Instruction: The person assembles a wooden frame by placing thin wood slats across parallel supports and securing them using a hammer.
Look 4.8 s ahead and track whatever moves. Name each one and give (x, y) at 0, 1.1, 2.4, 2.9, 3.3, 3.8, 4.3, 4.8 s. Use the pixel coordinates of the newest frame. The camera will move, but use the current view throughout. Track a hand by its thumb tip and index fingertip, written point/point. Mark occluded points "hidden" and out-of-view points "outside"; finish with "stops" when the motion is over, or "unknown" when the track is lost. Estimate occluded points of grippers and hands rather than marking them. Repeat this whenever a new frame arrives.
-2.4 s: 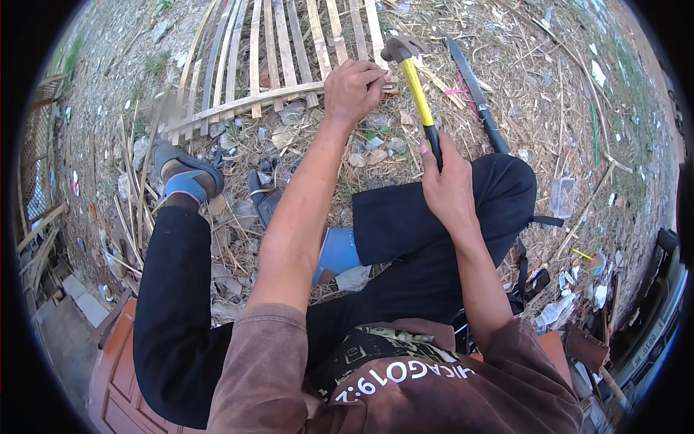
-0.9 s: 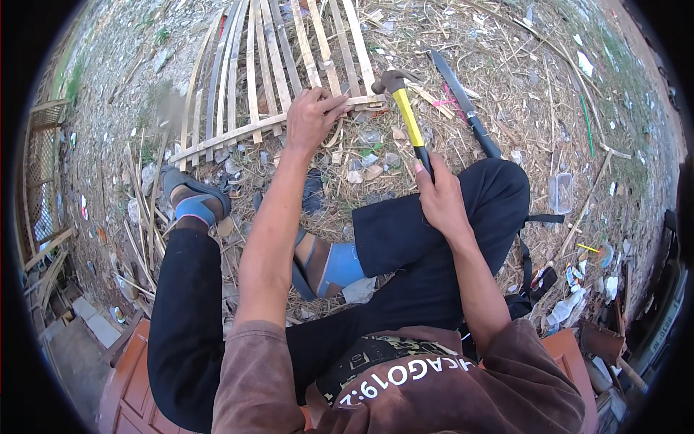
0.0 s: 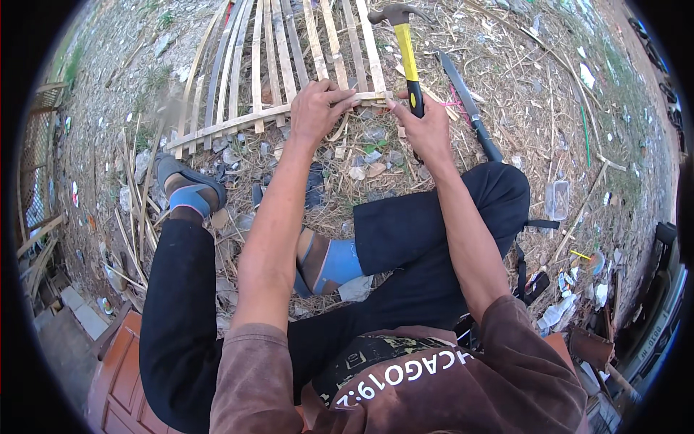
yellow-handled claw hammer: (409, 63) (389, 48) (371, 59) (430, 116) (418, 114) (424, 107) (429, 102) (415, 113)
left hand: (353, 102)/(351, 92) (356, 104)/(354, 94) (375, 100)/(371, 97) (378, 98)/(374, 95) (380, 97)/(375, 96) stops
right hand: (391, 107)/(399, 105) (384, 82)/(387, 88) (383, 93)/(386, 89) (444, 166)/(448, 151) (436, 160)/(440, 142) (435, 155)/(439, 138) stops

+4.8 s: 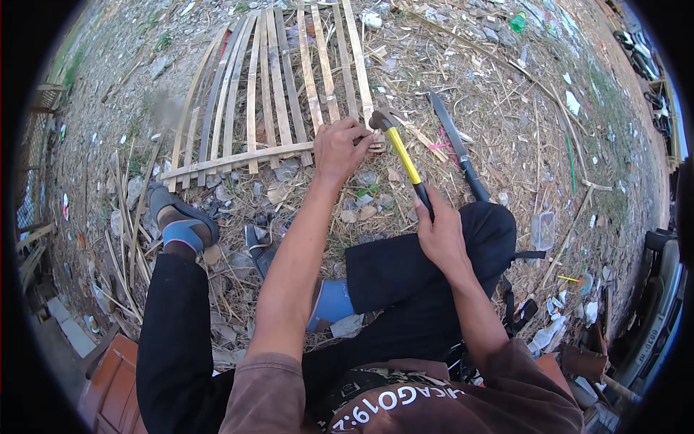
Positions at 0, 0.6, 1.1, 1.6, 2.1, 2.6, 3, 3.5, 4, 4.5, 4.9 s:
yellow-handled claw hammer: (404, 158) (400, 162) (424, 141) (425, 159) (414, 134) (372, 99) (387, 80) (371, 93) (372, 95) (367, 105) (366, 100)
left hand: (373, 136)/(367, 134) (374, 135)/(365, 134) (372, 137)/(363, 134) (351, 146)/(348, 131) (352, 146)/(346, 138) (354, 146)/(349, 137) (355, 146)/(351, 138) (354, 145)/(349, 137) (353, 144)/(350, 136) (361, 145)/(356, 130) (365, 138)/(363, 112)
right hand: (422, 199)/(427, 183) (415, 202)/(421, 188) (422, 189)/(425, 178) (423, 201)/(424, 192) (398, 181)/(403, 175) (371, 137)/(376, 139) (376, 118)/(382, 126) (373, 132)/(380, 137) stops

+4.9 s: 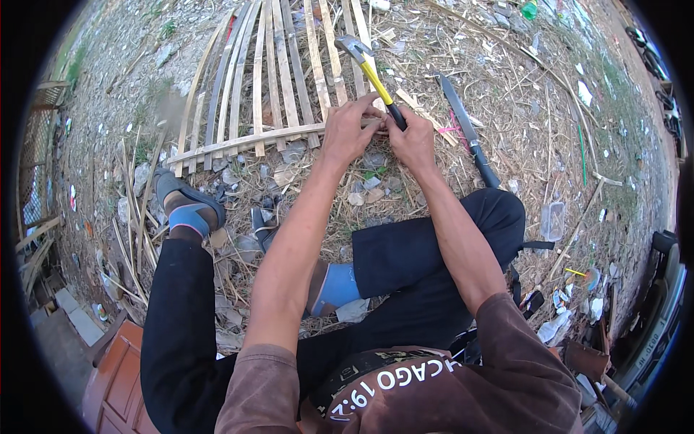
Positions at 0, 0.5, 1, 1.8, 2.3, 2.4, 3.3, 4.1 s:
yellow-handled claw hammer: (376, 84) (370, 86) (378, 76) (386, 74) (441, 116) (446, 131) (423, 150) (424, 166)
left hand: (376, 121)/(374, 95) (377, 121)/(371, 93) (379, 121)/(377, 96) (377, 120)/(374, 112) (376, 117)/(369, 114) (377, 114)/(370, 112) (377, 119)/(371, 115) (381, 118)/(375, 115)
right hand: (387, 117)/(390, 119) (385, 117)/(389, 117) (381, 114)/(383, 110) (380, 113)/(382, 113) (446, 165)/(447, 157) (451, 186)/(451, 177) (433, 199)/(438, 185) (438, 210)/(441, 199)

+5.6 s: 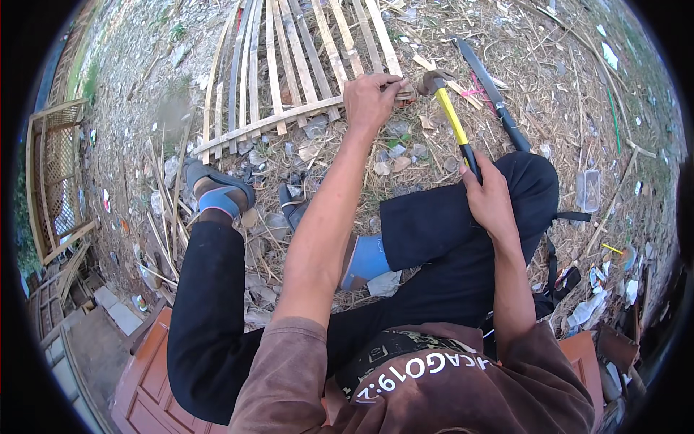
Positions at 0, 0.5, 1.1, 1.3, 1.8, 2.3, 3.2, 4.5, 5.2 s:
yellow-handled claw hammer: (453, 119) (448, 121) (450, 118) (448, 117) (448, 116) (449, 116) (438, 108) (446, 107) (448, 105)
left hand: (401, 84)/(395, 79) (404, 84)/(398, 82) (407, 86)/(401, 85) (402, 85)/(396, 83) (397, 82)/(389, 81) (399, 84)/(390, 81) (402, 88)/(398, 86) (398, 89)/(395, 86) (374, 116)/(380, 112)
right hand: (464, 168)/(468, 157) (462, 167)/(464, 156) (460, 166)/(464, 157) (460, 166)/(463, 156) (459, 166)/(461, 156) (459, 165)/(461, 156) (454, 158)/(457, 142) (453, 155)/(457, 150) (446, 153)/(454, 157)

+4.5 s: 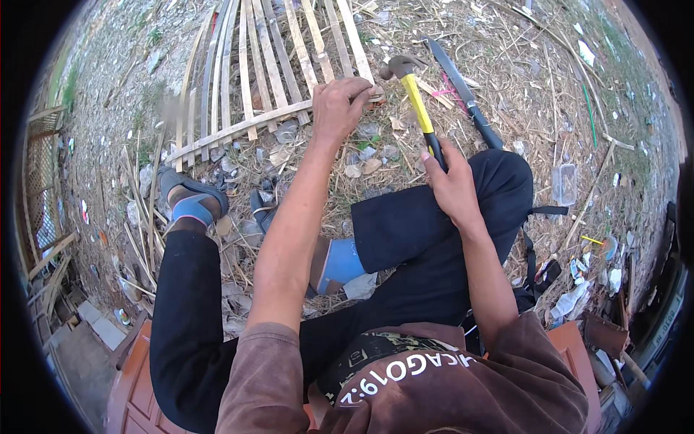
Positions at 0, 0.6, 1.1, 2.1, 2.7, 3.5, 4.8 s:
yellow-handled claw hammer: (419, 106) (421, 104) (429, 104) (426, 102) (428, 130) (460, 125) (452, 125)
single thin wooden slat: (269, 115) (266, 121) (275, 154) (286, 153) (291, 149) (303, 142) (295, 137)
left hand: (370, 90)/(367, 87) (346, 117)/(352, 113) (368, 149)/(364, 142) (366, 138)/(365, 133) (374, 124)/(372, 120) (395, 131)/(397, 123) (371, 117)/(371, 112)
right hand: (426, 154)/(430, 148) (419, 152)/(428, 156) (419, 148)/(426, 150) (416, 148)/(425, 154) (429, 180)/(434, 180) (439, 166)/(440, 165) (430, 164)/(436, 164)

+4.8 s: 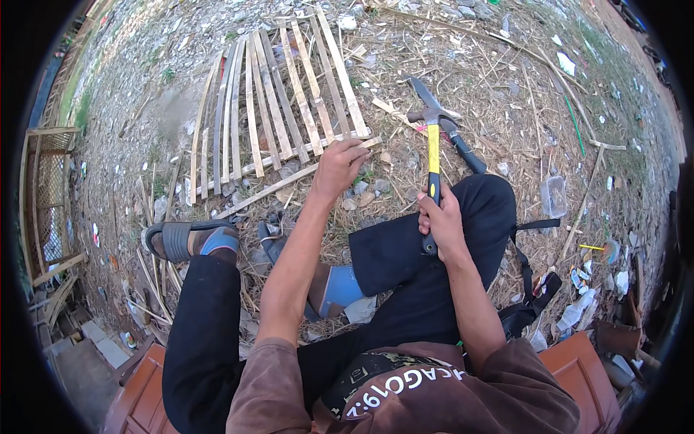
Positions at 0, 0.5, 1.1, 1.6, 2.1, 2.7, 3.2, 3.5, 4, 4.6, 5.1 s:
yellow-handled claw hammer: (434, 155) (432, 154) (387, 163) (383, 162) (392, 137) (394, 140) (402, 141) (385, 151) (372, 151) (384, 152) (385, 150)
single thin wooden slat: (297, 176) (299, 180) (259, 144) (260, 147) (260, 151) (290, 167) (294, 169) (288, 169) stops
left hand: (364, 156)/(364, 150) (371, 162)/(370, 156) (294, 124)/(290, 115) (292, 128)/(286, 119) (294, 132)/(289, 121) (353, 147)/(351, 140) (351, 151)/(351, 144) (351, 150)/(351, 144) (342, 150)/(342, 145) (345, 147)/(344, 142) (350, 136)/(345, 133)
right hand: (417, 193)/(423, 193) (417, 195)/(422, 193) (394, 206)/(399, 205) (388, 203)/(393, 200) (393, 187)/(397, 182) (398, 181)/(401, 175) (402, 186)/(408, 185) (394, 193)/(399, 187) (381, 190)/(385, 183) (394, 196)/(395, 189) (394, 195)/(397, 192)

